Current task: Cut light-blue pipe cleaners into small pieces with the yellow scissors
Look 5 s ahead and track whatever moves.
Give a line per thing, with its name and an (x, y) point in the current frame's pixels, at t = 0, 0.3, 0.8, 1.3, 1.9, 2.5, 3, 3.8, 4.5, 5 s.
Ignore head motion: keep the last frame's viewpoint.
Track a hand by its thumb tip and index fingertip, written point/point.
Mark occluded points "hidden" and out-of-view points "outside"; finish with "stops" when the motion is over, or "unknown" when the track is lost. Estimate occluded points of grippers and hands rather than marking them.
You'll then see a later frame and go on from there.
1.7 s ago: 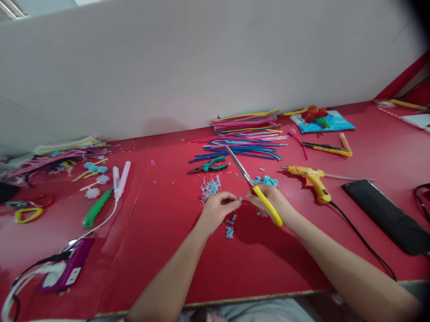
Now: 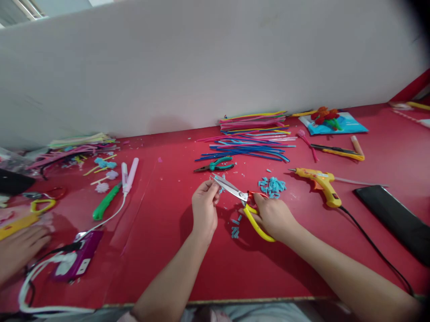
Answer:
yellow-handled scissors: (245, 200) (246, 200) (246, 201) (254, 190) (256, 192) (248, 198) (248, 198) (248, 198) (263, 184) (261, 186)
short light-blue pipe cleaner piece: (219, 181) (219, 181) (221, 181) (237, 187) (248, 201) (219, 178) (218, 178) (219, 180) (244, 195) (252, 200)
left hand: (218, 185)/(218, 187) (218, 185)/(218, 189) (218, 185)/(218, 189) (236, 192)/(237, 193) (251, 207)/(250, 206) (221, 185)/(219, 185) (221, 185)/(220, 186) (220, 185)/(219, 187) (245, 198)/(244, 200) (240, 196)/(242, 202)
right hand: (245, 211)/(257, 207) (245, 211)/(257, 208) (246, 211)/(258, 208) (251, 200)/(255, 202) (251, 203)/(256, 205) (247, 210)/(259, 205) (250, 207)/(260, 205) (249, 208)/(260, 206) (252, 198)/(254, 198) (255, 200)/(257, 201)

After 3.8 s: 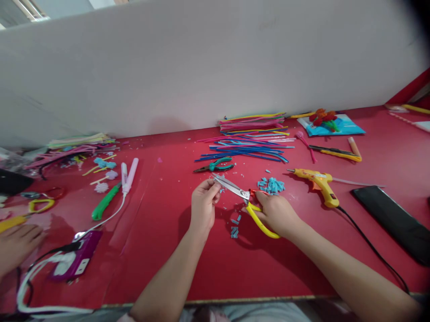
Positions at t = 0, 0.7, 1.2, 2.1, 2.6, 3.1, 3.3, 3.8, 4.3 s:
yellow-handled scissors: (247, 198) (262, 184) (260, 186) (247, 197) (246, 199) (245, 199) (245, 199) (246, 199) (249, 196)
short light-blue pipe cleaner piece: (218, 180) (243, 194) (251, 200) (221, 179) (217, 178) (217, 178) (217, 178) (219, 179) (224, 180)
left hand: (220, 185)/(219, 186) (244, 198)/(243, 200) (240, 195)/(241, 202) (222, 185)/(222, 183) (220, 186)/(220, 185) (219, 186)/(220, 186) (219, 186)/(220, 185) (219, 185)/(220, 184) (228, 187)/(228, 188)
right hand: (248, 207)/(259, 206) (251, 197)/(253, 197) (254, 200)/(256, 200) (247, 208)/(257, 204) (247, 208)/(257, 204) (246, 209)/(256, 205) (246, 208)/(257, 206) (245, 209)/(257, 207) (247, 203)/(256, 206)

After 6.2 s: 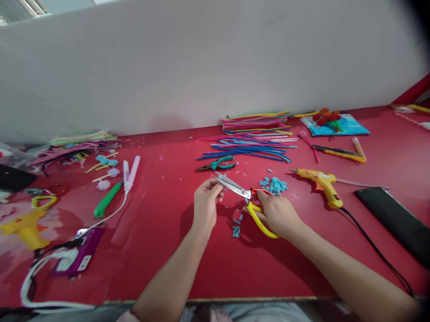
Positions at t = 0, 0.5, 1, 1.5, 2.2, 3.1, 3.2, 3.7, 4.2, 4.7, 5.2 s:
yellow-handled scissors: (248, 198) (248, 198) (250, 196) (258, 189) (277, 171) (262, 185) (263, 186) (260, 186) (260, 186) (257, 190) (251, 195)
short light-blue pipe cleaner piece: (220, 177) (220, 178) (223, 180) (251, 200) hidden hidden hidden hidden hidden hidden hidden
short light-blue pipe cleaner piece: hidden hidden hidden hidden (270, 214) (252, 196) (252, 197) (251, 199) (251, 199) (244, 188) (224, 176)
left hand: (224, 186)/(222, 185) (223, 185)/(222, 184) (224, 185)/(223, 185) (252, 204)/(252, 205) (256, 207)/(259, 206) (253, 198)/(253, 200) (250, 196)/(251, 198) (250, 201)/(254, 200) (248, 201)/(250, 202) (244, 193)/(244, 193) (226, 183)/(226, 182)
right hand: (250, 207)/(260, 203) (250, 207)/(260, 204) (252, 204)/(262, 205) (255, 200)/(258, 202) (278, 181)/(281, 185) (257, 198)/(261, 200) (256, 198)/(262, 200) (255, 199)/(259, 201) (257, 199)/(260, 200) (254, 200)/(261, 200) (253, 204)/(262, 202)

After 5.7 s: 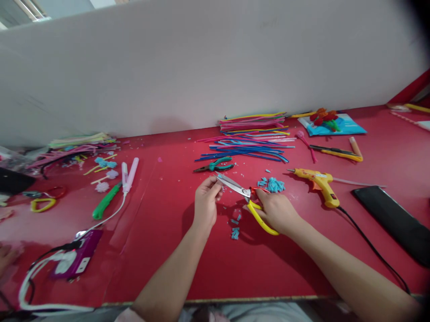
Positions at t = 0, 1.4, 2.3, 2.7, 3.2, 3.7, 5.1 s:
yellow-handled scissors: (248, 197) (257, 187) (251, 195) (249, 197) (249, 197) (249, 197) (260, 188)
short light-blue pipe cleaner piece: (219, 177) (237, 186) (225, 177) (219, 177) (219, 177) (220, 178) (246, 194)
left hand: (222, 184)/(222, 183) (237, 191)/(238, 191) (230, 187)/(230, 186) (223, 185)/(224, 184) (223, 184)/(224, 182) (222, 184)/(224, 183) (245, 198)/(245, 197)

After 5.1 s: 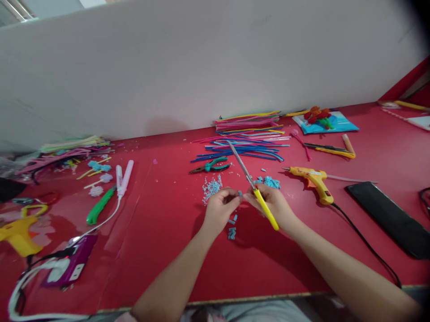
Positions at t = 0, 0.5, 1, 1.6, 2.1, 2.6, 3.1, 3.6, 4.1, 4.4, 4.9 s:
yellow-handled scissors: (255, 188) (244, 197) (244, 198) (244, 198) (246, 195) (259, 185) (256, 187) (244, 197) stops
short light-blue pipe cleaner piece: (241, 194) (216, 180) (215, 179) (215, 179) (218, 179) (246, 200) (241, 193) (214, 180) stops
left hand: (241, 198)/(240, 197) (218, 186)/(218, 188) (217, 186)/(217, 187) (217, 186)/(217, 185) (221, 186)/(222, 185) (246, 203)/(248, 205) (240, 198)/(239, 197) (216, 185)/(216, 185) stops
right hand: (247, 198)/(253, 201) (245, 208)/(256, 204) (246, 206)/(256, 204) (246, 206)/(257, 205) (249, 202)/(256, 202) (249, 199)/(251, 199) (251, 197)/(254, 198) (244, 208)/(255, 204) stops

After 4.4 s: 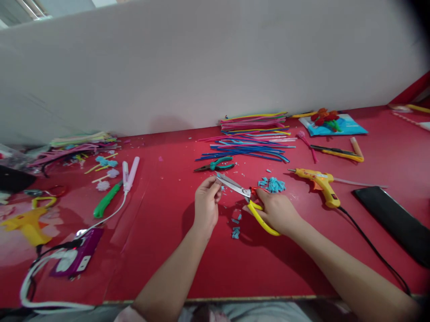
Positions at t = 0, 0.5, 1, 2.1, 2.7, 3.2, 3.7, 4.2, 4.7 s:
yellow-handled scissors: (248, 197) (248, 198) (248, 198) (264, 186) (277, 172) (274, 172) (255, 194) (257, 195) (260, 185)
short light-blue pipe cleaner piece: (218, 176) (218, 176) (219, 177) (252, 202) hidden hidden hidden hidden hidden
short light-blue pipe cleaner piece: (240, 217) (240, 217) (240, 217) (240, 217) (240, 217) (241, 216) (249, 203) (248, 203) (252, 196)
left hand: (221, 183)/(220, 183) (221, 183)/(221, 181) (220, 183)/(221, 180) (252, 202)/(253, 205) (236, 190)/(237, 197) (239, 217)/(240, 218) (248, 205)/(249, 208) (247, 200)/(249, 208) (238, 194)/(239, 200)
right hand: (249, 207)/(260, 204) (249, 207)/(260, 205) (250, 205)/(261, 205) (253, 200)/(256, 201) (280, 183)/(282, 187) (271, 182)/(275, 187) (253, 206)/(254, 207) (254, 207)/(256, 206) (256, 199)/(258, 199)

